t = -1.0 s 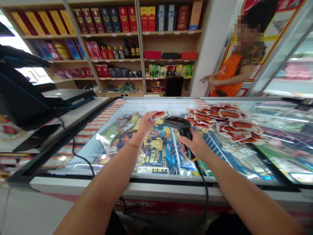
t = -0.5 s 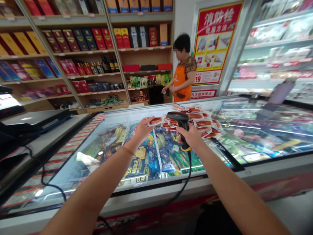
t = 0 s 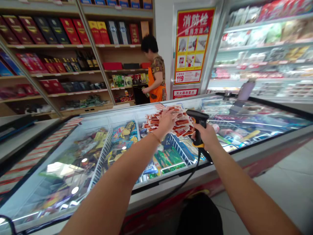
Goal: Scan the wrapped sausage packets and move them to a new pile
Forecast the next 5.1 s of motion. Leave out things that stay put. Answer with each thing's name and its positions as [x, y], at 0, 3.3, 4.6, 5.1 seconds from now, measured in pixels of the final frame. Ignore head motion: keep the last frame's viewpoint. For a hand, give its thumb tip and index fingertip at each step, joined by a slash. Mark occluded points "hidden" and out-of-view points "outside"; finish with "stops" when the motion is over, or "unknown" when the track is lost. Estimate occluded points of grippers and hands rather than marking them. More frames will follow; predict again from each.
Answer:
black handheld barcode scanner: [199, 123] [98, 151] [89, 155] [88, 154]
wrapped red sausage packet: hidden hidden [143, 126] [92, 140]
left hand: [175, 117]/[179, 114] [102, 151]/[107, 153] [94, 155]/[95, 159] [94, 156]/[94, 159]
right hand: [192, 124]/[196, 125] [136, 132]/[140, 129] [161, 122]/[165, 118] [128, 134]/[126, 129]

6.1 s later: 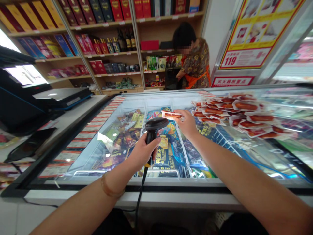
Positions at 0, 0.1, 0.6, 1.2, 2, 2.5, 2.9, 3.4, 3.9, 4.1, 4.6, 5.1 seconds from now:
black handheld barcode scanner: [154, 132] [153, 132] [130, 126] [76, 127] [151, 125] [152, 127] [151, 127] [153, 128] [155, 126] [156, 126] [155, 126] [103, 116]
wrapped red sausage packet: [172, 116] [172, 115] [150, 114] [111, 109] [126, 107] stops
wrapped red sausage packet: hidden hidden hidden hidden hidden hidden [171, 126] [178, 125] [175, 113] [174, 113] [174, 112] [125, 114]
left hand: [163, 138]/[156, 141] [163, 138]/[157, 141] [138, 125]/[135, 130] [84, 121]/[85, 127] [160, 123]/[155, 128] [159, 128]/[155, 130] [157, 128]/[154, 131] [160, 130]/[155, 134] [163, 135]/[157, 136] [164, 136]/[158, 136] [163, 136]/[157, 136] [113, 115]/[110, 118]
right hand: [175, 118]/[173, 112] [175, 118]/[173, 112] [164, 115]/[160, 111] [129, 112]/[128, 107] [207, 106]/[204, 106] [206, 104]/[204, 107] [169, 126]/[171, 127] [182, 128]/[181, 123] [178, 116]/[178, 110] [177, 117]/[177, 110] [179, 117]/[178, 109] [141, 116]/[139, 110]

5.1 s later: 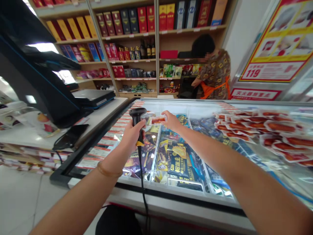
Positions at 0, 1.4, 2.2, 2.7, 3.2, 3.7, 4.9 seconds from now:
black handheld barcode scanner: [137, 120] [184, 133] [182, 134] [190, 135] [191, 134] [191, 134] [161, 122]
wrapped red sausage packet: [158, 120] [146, 115] stops
wrapped red sausage packet: hidden hidden [206, 133] [206, 127] [208, 120] [208, 120] [145, 118]
left hand: [147, 120]/[142, 122] [196, 136]/[187, 138] [193, 136]/[185, 137] [201, 143]/[192, 142] [202, 142]/[192, 141] [202, 143]/[192, 142] [172, 121]/[165, 125]
right hand: [163, 122]/[161, 115] [229, 128]/[226, 125] [206, 136]/[207, 129] [213, 126]/[209, 124] [215, 122]/[213, 120] [214, 122]/[213, 121] [184, 121]/[184, 116]

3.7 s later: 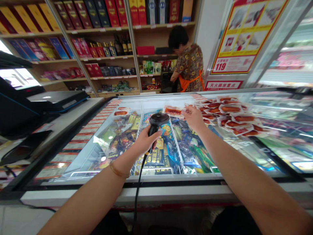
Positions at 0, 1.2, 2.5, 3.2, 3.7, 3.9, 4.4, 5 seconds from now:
black handheld barcode scanner: [156, 125] [126, 117] [152, 125] [158, 124] [158, 125] [148, 122] [93, 120] [129, 116]
wrapped red sausage packet: [174, 111] [119, 117] stops
wrapped red sausage packet: hidden hidden [177, 123] [177, 111] [176, 111] [172, 115] [127, 107] [121, 111]
left hand: [165, 132]/[159, 132] [135, 115]/[131, 120] [162, 127]/[157, 129] [168, 132]/[162, 130] [168, 132]/[161, 131] [158, 122]/[153, 125] [105, 118]/[102, 122] [138, 115]/[134, 119]
right hand: [181, 112]/[181, 112] [157, 115]/[157, 110] [179, 128]/[182, 124] [182, 114]/[179, 109] [182, 115]/[178, 109] [176, 118]/[174, 112] [132, 110]/[130, 105] [154, 117]/[150, 111]

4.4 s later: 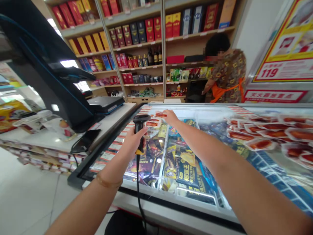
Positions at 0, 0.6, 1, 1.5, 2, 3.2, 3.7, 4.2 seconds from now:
black handheld barcode scanner: [140, 127] [171, 128] [205, 140] [203, 142] [201, 142] [212, 143] [212, 144] [174, 127]
wrapped red sausage packet: [161, 115] [154, 118] stops
wrapped red sausage packet: hidden hidden hidden hidden [251, 138] [253, 136] [257, 135] [201, 126]
left hand: [150, 127]/[145, 129] [181, 128]/[175, 131] [220, 144]/[210, 144] [216, 148]/[206, 148] [214, 148]/[204, 147] [225, 155]/[213, 153] [224, 157]/[213, 153] [186, 129]/[178, 131]
right hand: [164, 118]/[163, 113] [188, 129]/[183, 121] [245, 144]/[240, 135] [230, 145]/[221, 145] [244, 144]/[243, 145] [230, 133]/[230, 125] [229, 131]/[230, 124] [193, 128]/[193, 124]

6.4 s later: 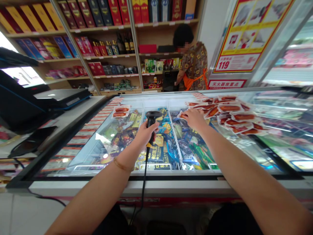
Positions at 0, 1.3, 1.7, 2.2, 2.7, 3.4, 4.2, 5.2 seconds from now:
black handheld barcode scanner: [152, 122] [157, 121] [160, 121] [160, 122] [123, 115] [98, 119] [156, 124] [153, 122]
wrapped red sausage packet: [186, 114] [179, 113] [177, 110] [177, 108] [142, 108] [120, 110] stops
wrapped red sausage packet: hidden hidden hidden hidden hidden hidden [173, 119] [173, 110]
left hand: [161, 123]/[156, 125] [165, 127]/[160, 127] [167, 130]/[161, 130] [167, 131]/[161, 131] [133, 117]/[128, 120] [109, 118]/[106, 122] [164, 128]/[158, 130] [162, 128]/[156, 129]
right hand: [184, 116]/[183, 115] [182, 115]/[180, 112] [181, 113]/[178, 107] [182, 113]/[180, 106] [156, 114]/[151, 110] [134, 114]/[133, 108] [173, 120]/[175, 120] [179, 114]/[179, 108]

